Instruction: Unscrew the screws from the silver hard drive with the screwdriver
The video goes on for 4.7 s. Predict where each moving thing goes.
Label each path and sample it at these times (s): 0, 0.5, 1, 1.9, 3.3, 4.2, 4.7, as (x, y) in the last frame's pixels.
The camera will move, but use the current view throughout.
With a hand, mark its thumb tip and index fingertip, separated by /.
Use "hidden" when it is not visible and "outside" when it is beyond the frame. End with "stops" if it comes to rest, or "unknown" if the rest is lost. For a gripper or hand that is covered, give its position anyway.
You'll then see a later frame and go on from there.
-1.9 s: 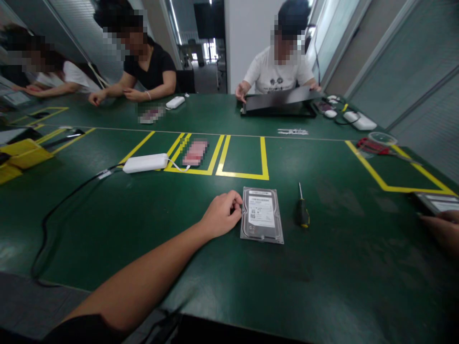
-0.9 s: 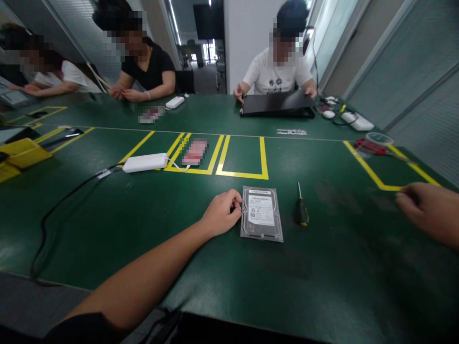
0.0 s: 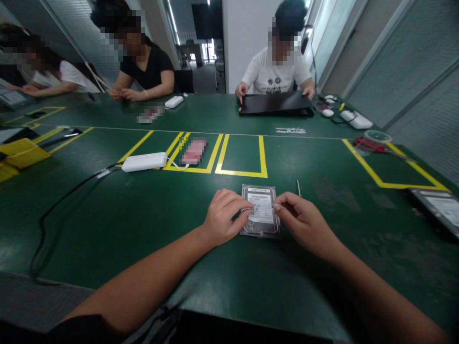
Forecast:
left hand: (249, 212)/(253, 207) (261, 218)/(267, 216) (262, 222)/(265, 221) (267, 222)/(267, 219) (269, 201)/(267, 203) (280, 208)/(279, 210) (280, 207)/(279, 210)
right hand: (273, 205)/(275, 212) (269, 218)/(268, 224) (269, 218)/(269, 224) (271, 217)/(269, 224) (296, 209)/(301, 205) (296, 209)/(299, 203) (295, 209)/(298, 203)

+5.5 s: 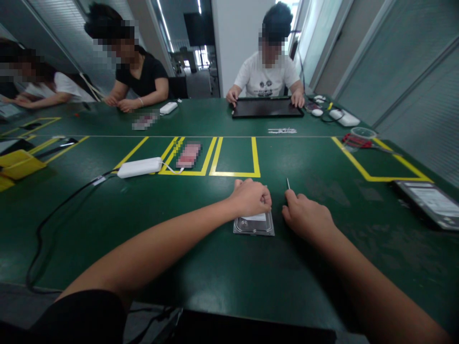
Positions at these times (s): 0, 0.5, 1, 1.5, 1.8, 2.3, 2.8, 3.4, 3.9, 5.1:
black and yellow screwdriver: (289, 187) (298, 180) (300, 172) (297, 168) (295, 176) (292, 181) (290, 180) (287, 178) (283, 175) (287, 174)
left hand: (268, 206)/(268, 207) (271, 237)/(266, 230) (271, 235)/(275, 222) (269, 233)/(275, 223) (269, 235)/(276, 223) stops
right hand: (286, 205)/(289, 201) (301, 186)/(304, 180) (315, 169)/(314, 163) (305, 166)/(311, 147) (299, 178)/(313, 154) (295, 185)/(308, 166) (292, 185)/(304, 168) (291, 185)/(296, 167) (292, 180)/(292, 172) (294, 178)/(296, 181)

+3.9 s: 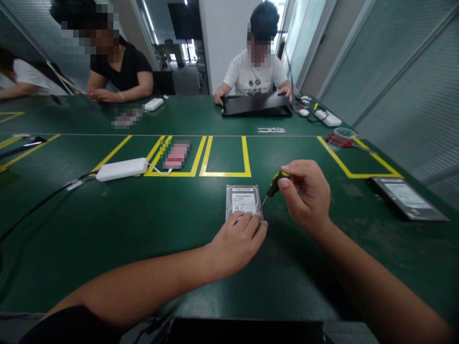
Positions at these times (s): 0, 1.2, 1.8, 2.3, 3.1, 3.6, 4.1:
right hand: (281, 182)/(282, 173) (284, 179)/(286, 182) (280, 186)/(284, 185) (283, 185)/(278, 186) (278, 180)/(277, 181) (284, 175)/(273, 170) (280, 177)/(273, 172)

